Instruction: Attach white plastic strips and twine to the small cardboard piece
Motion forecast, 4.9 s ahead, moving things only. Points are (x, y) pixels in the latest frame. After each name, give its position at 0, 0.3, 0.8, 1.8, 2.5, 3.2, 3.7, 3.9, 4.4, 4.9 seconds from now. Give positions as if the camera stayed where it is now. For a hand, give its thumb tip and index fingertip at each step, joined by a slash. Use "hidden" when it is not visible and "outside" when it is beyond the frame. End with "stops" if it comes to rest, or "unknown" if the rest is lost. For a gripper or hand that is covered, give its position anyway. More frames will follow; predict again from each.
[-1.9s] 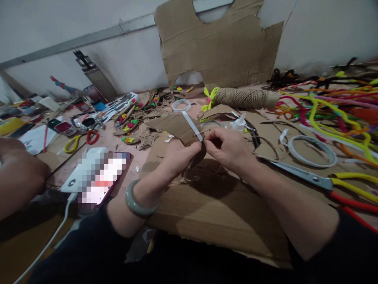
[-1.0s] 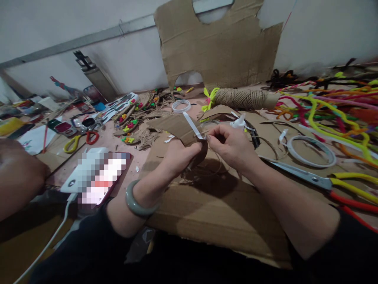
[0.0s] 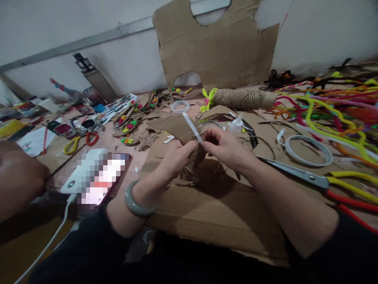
right hand: (201, 144)/(202, 143) (199, 145)/(201, 143) (199, 144)/(201, 147) (201, 147)/(200, 145) (202, 144)/(202, 147) (201, 146)/(202, 147) (202, 148)/(201, 147) (203, 145)/(200, 144) (206, 137)/(200, 139) (204, 138)/(204, 142)

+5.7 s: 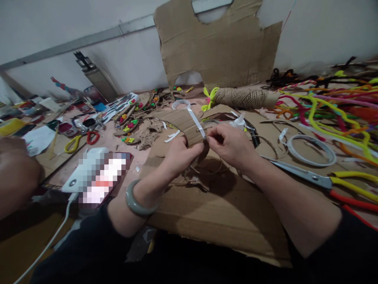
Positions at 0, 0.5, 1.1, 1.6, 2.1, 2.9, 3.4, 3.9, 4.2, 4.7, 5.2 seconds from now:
small cardboard piece with white strip and twine: (190, 133) (190, 133) (190, 133) (189, 132) (188, 132) (189, 133) (189, 130) (218, 124) (228, 122) (234, 124) (235, 124)
left hand: (204, 145)/(205, 146) (204, 145)/(204, 146) (204, 146)/(205, 146) (203, 146)/(202, 146) (201, 146)/(203, 144) (202, 147)/(201, 150) (203, 144)/(204, 144) (235, 138)/(238, 135) (251, 136)/(251, 133) (250, 141)/(244, 146) (250, 141)/(247, 146)
right hand: (209, 138)/(208, 142) (209, 138)/(209, 141) (210, 136)/(209, 140) (207, 137)/(204, 140) (207, 140)/(206, 143) (210, 137)/(208, 142) (207, 136)/(204, 138) (245, 124)/(236, 128) (255, 129)/(245, 129) (258, 132)/(252, 140) (259, 132)/(254, 139)

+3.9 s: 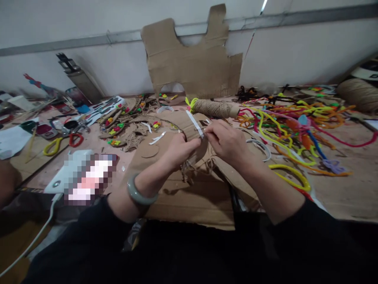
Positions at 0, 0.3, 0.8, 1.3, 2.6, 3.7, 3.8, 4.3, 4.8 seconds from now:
small cardboard piece with white strip and twine: (189, 131) (197, 130) (202, 131) stops
left hand: (200, 142)/(203, 139) (211, 141)/(213, 138) (211, 144)/(207, 148) (211, 144)/(210, 147) (211, 145)/(212, 149) (211, 146)/(212, 150) (211, 146)/(211, 151) (212, 146)/(211, 151) (210, 143)/(211, 146)
right hand: (207, 132)/(203, 135) (214, 135)/(210, 135) (217, 138)/(215, 143) (219, 138)/(216, 143) (215, 142)/(217, 144) (215, 142)/(215, 143) (215, 143)/(215, 143) (215, 142)/(215, 142) (216, 139)/(213, 141)

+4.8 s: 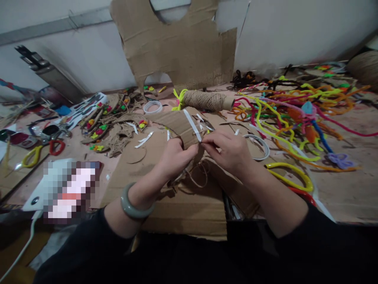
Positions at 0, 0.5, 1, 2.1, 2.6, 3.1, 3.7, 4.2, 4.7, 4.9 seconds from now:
right hand: (205, 141)/(202, 143) (202, 142)/(200, 140) (204, 142)/(203, 144) (206, 141)/(206, 146) (208, 142)/(205, 146) (208, 144)/(207, 148) (205, 141)/(203, 144) (207, 144)/(207, 147) stops

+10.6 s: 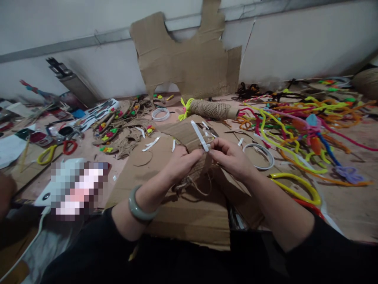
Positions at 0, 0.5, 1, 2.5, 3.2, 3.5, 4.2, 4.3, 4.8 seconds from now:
right hand: (207, 153)/(209, 153) (205, 151)/(208, 153) (212, 149)/(211, 152) (203, 153)/(203, 153) (200, 155)/(203, 155) (201, 155)/(202, 156) (202, 155)/(205, 156) (203, 155)/(204, 155) (205, 154)/(206, 152)

